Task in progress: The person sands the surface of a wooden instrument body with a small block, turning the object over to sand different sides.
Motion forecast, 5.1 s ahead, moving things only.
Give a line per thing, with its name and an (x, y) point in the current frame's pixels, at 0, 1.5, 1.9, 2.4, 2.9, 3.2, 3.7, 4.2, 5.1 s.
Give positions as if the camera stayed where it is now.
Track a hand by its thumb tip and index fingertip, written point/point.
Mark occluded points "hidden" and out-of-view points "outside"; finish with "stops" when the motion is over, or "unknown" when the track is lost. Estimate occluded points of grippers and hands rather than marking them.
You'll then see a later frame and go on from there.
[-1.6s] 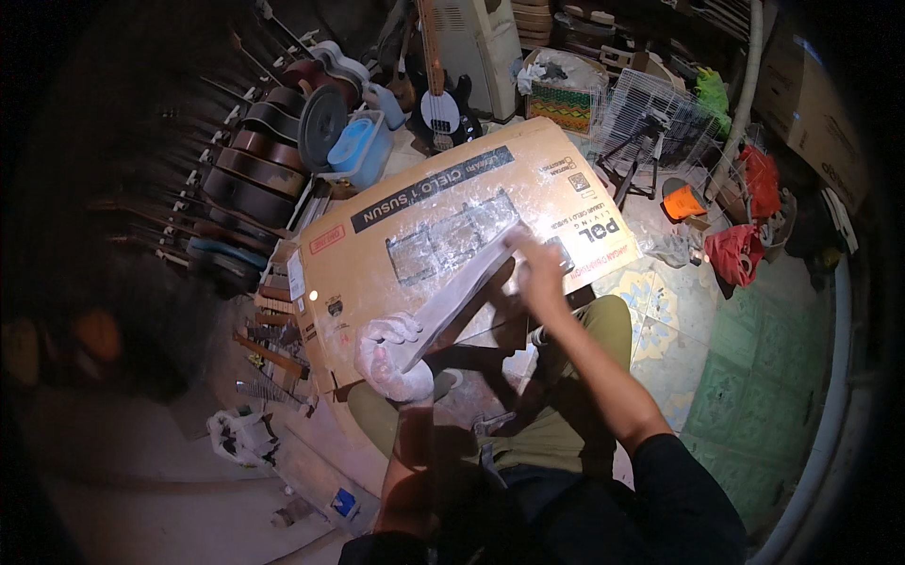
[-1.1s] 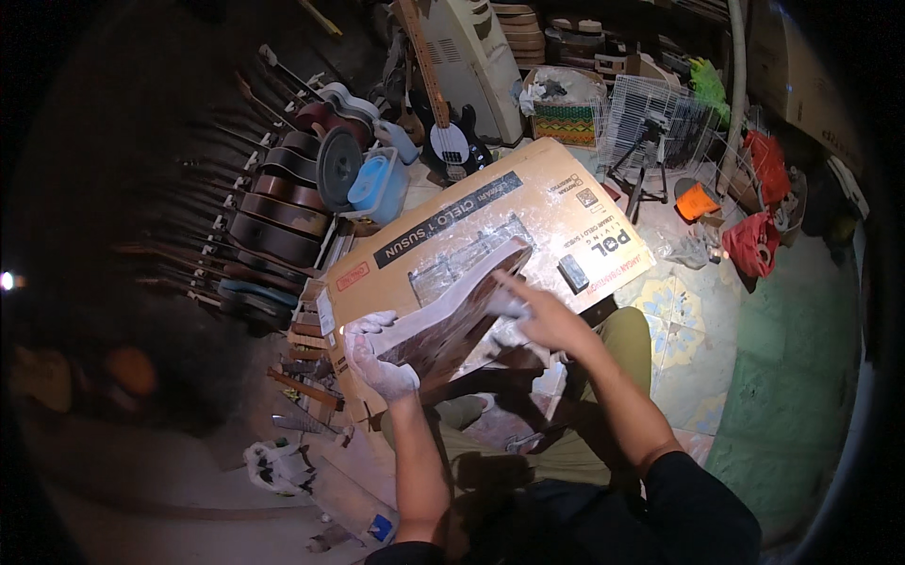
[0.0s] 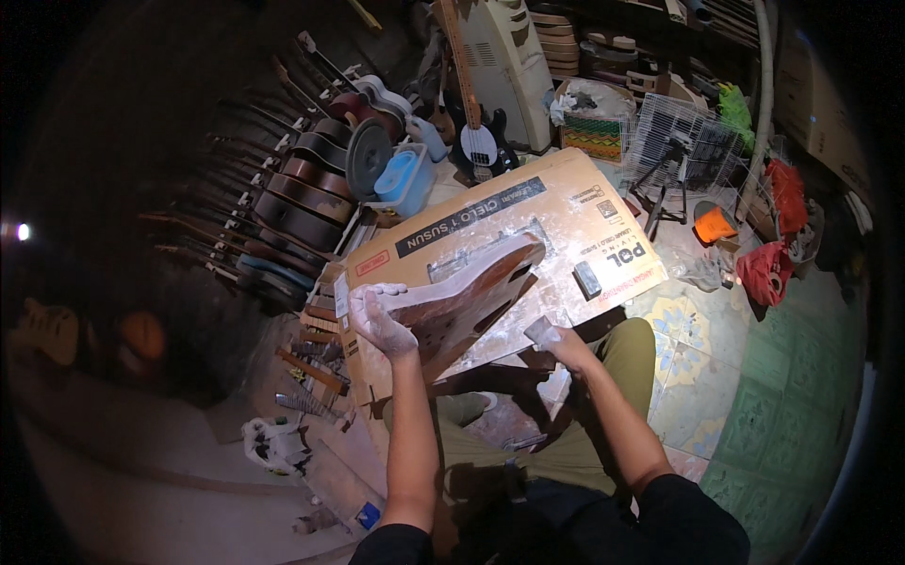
wooden guitar body: (455, 302) (470, 328) (465, 331) (464, 328) stops
small folded sandpaper pad: (542, 333) (558, 348) (525, 344) (520, 345) (522, 341) (523, 330) (520, 330) (518, 326) (511, 337)
left hand: (363, 294)/(375, 292) (467, 354)/(461, 350) (477, 366)/(471, 359) (465, 364)/(464, 358) (460, 361)/(458, 354) stops
right hand: (539, 344)/(535, 342) (555, 361)/(544, 346) (533, 354)/(509, 321) (537, 359)/(508, 327) (538, 352)/(510, 320) stops

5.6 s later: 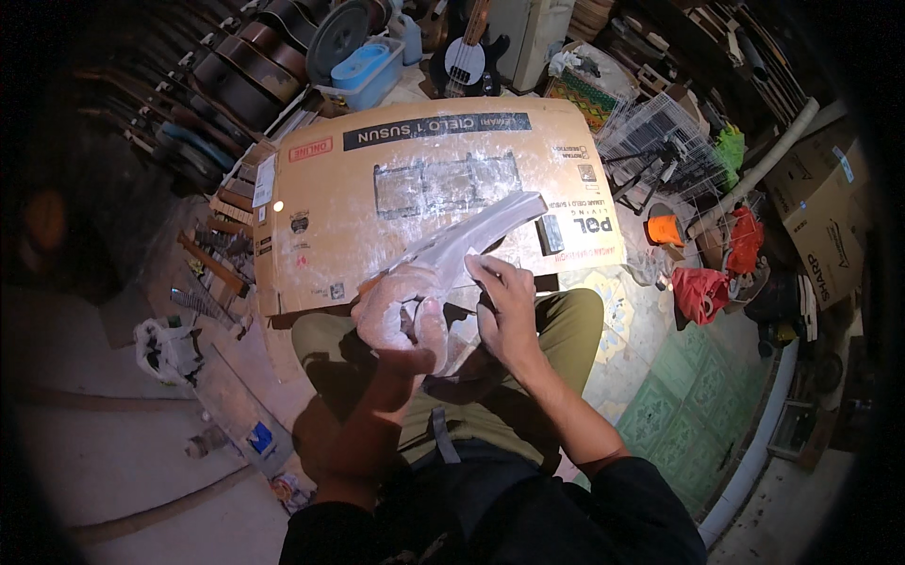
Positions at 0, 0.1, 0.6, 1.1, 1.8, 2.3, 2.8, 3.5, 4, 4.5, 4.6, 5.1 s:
wooden guitar body: (452, 251) (462, 250) (454, 255) (457, 255) (456, 251) (455, 249) (459, 261) (464, 269) (464, 265) (461, 262) stops
small folded sandpaper pad: (475, 277) (497, 262) (474, 266) (475, 266) (488, 289) (508, 256) (541, 257) (484, 289) (484, 284) (481, 280) (481, 273) (480, 270)
left hand: (429, 299)/(430, 287) (431, 301)/(430, 290) (443, 315)/(440, 303) (442, 316)/(441, 303) (430, 297)/(425, 284) (424, 296)/(421, 284) (451, 328)/(446, 318) (463, 343)/(457, 331) (447, 332)/(446, 320) (443, 327)/(443, 314) (439, 325)/(440, 308) (438, 324)/(439, 308)
right hand: (499, 298)/(478, 253) (506, 285)/(490, 243) (497, 289)/(481, 249) (496, 296)/(478, 251) (504, 309)/(483, 245) (516, 281)/(508, 220) (545, 281)/(537, 245) (494, 323)/(482, 277) (492, 314)/(476, 270) (496, 310)/(476, 266) stops

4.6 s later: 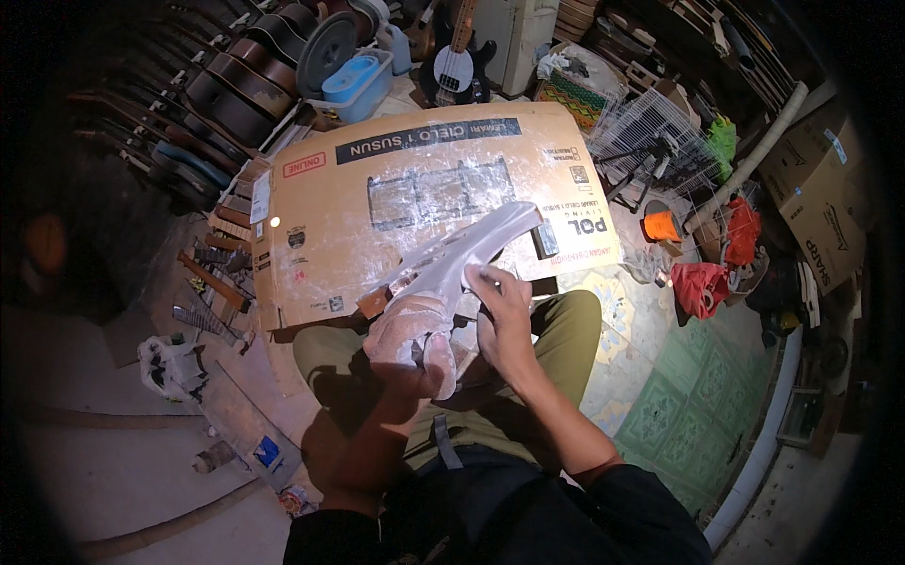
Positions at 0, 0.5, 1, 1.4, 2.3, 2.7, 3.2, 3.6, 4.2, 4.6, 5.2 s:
wooden guitar body: (448, 271) (448, 269) (450, 264) (446, 266) (385, 204) (396, 197) (402, 195) (401, 197) (442, 239) stops
small folded sandpaper pad: (474, 281) (473, 278) (476, 309) (487, 279) (468, 340) (470, 337) (475, 337) (473, 338) (422, 288) (393, 330) (373, 312)
left hand: (432, 334)/(432, 318) (431, 334)/(431, 318) (421, 329)/(419, 310) (414, 324)/(413, 309) (363, 156)/(323, 158) (369, 162)/(323, 158) (362, 154)/(329, 159) (346, 158)/(321, 168) (406, 243)/(380, 228) (395, 260)/(377, 236) (392, 252)/(362, 225)
right hand: (491, 316)/(467, 274) (490, 315)/(468, 271) (491, 331)/(471, 276) (493, 306)/(486, 251) (464, 344)/(456, 341) (460, 351)/(454, 348) (461, 350)/(459, 345) (459, 348)/(458, 346) (455, 334)/(421, 283) (413, 341)/(378, 287) (412, 331)/(369, 281)

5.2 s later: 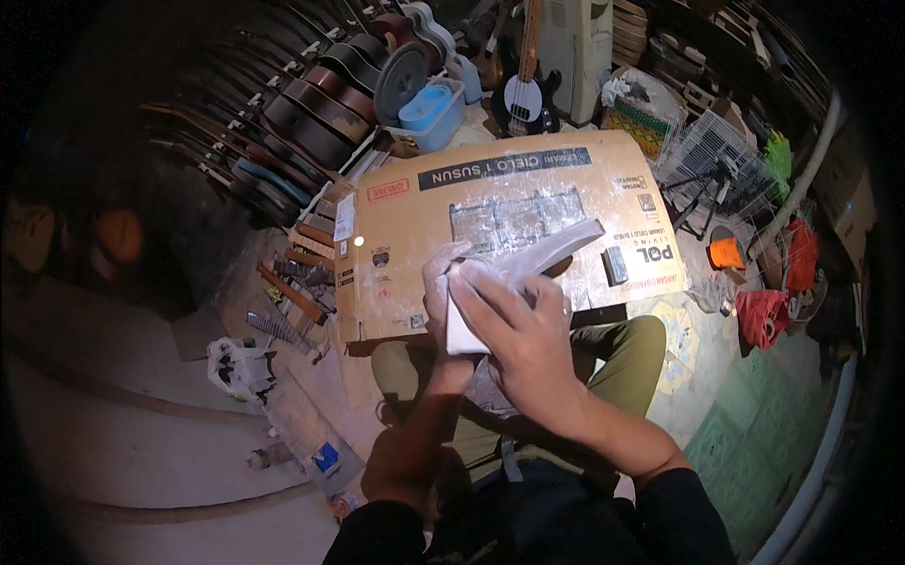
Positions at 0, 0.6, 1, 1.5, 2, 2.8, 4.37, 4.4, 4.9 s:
small folded sandpaper pad: (464, 322) (460, 319) (478, 328) (476, 333) (477, 330) (471, 328) (578, 367) stops
left hand: (481, 271)/(454, 246) (479, 266)/(437, 230) (506, 272)/(440, 226) (488, 270)/(458, 231) (498, 273)/(443, 228) (488, 273)/(428, 230) (435, 248)/(419, 241) (439, 247)/(422, 239) (427, 239)/(415, 234)
right hand: (496, 342)/(463, 293) (494, 346)/(462, 301) (512, 355)/(481, 308) (496, 349)/(467, 300) (495, 347)/(468, 301) (499, 343)/(472, 303) (582, 392)/(572, 360) stops

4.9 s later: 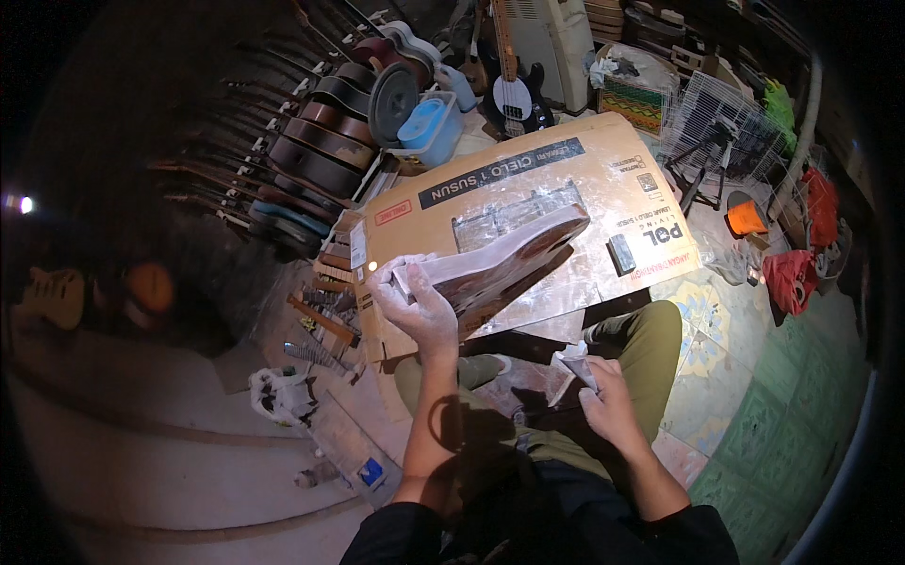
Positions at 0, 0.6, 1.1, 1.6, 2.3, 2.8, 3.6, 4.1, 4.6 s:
wooden guitar body: (486, 275) (486, 278) (485, 277) (487, 278) (511, 312) (506, 316) (487, 261) (490, 226) (484, 229)
small folded sandpaper pad: (577, 366) (572, 369) (571, 371) (571, 371) (553, 337) (544, 346) (575, 347) (565, 345) (560, 351)
left hand: (407, 265)/(397, 262) (385, 272)/(408, 260) (380, 273)/(407, 260) (381, 275)/(410, 262) (475, 367)/(473, 351) (472, 369)/(470, 358) (421, 241)/(388, 246) (442, 203)/(373, 218) (408, 195)/(387, 202)
right hand: (586, 393)/(574, 364) (582, 398)/(568, 364) (578, 398)/(566, 366) (577, 399)/(564, 368) (566, 345)/(549, 293) (561, 359)/(545, 308) (574, 349)/(574, 333) (566, 354)/(564, 337) (563, 358)/(561, 342)

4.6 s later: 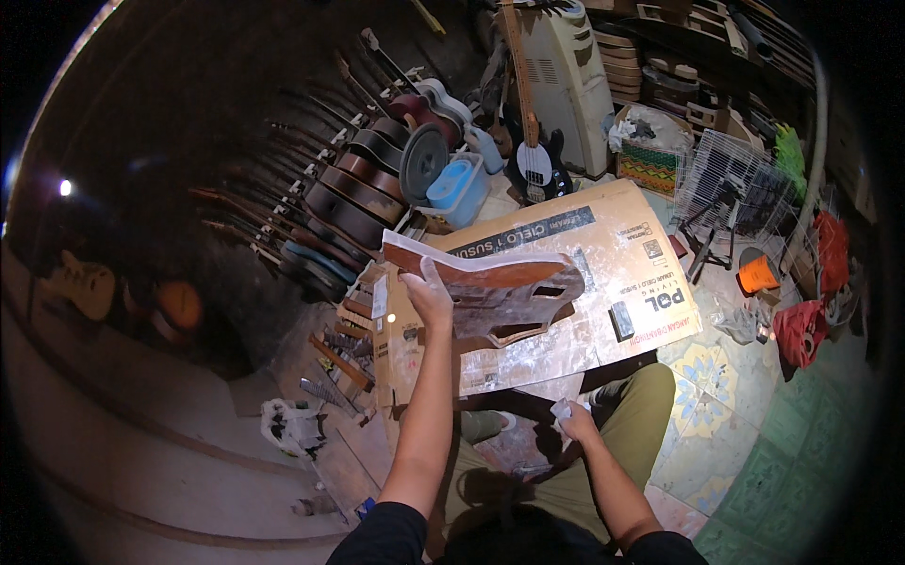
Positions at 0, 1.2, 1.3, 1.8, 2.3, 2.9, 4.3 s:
left hand: (425, 257)/(407, 261) (432, 257)/(422, 266) (432, 257)/(422, 265) (447, 259)/(416, 263) (466, 271)/(420, 271) stops

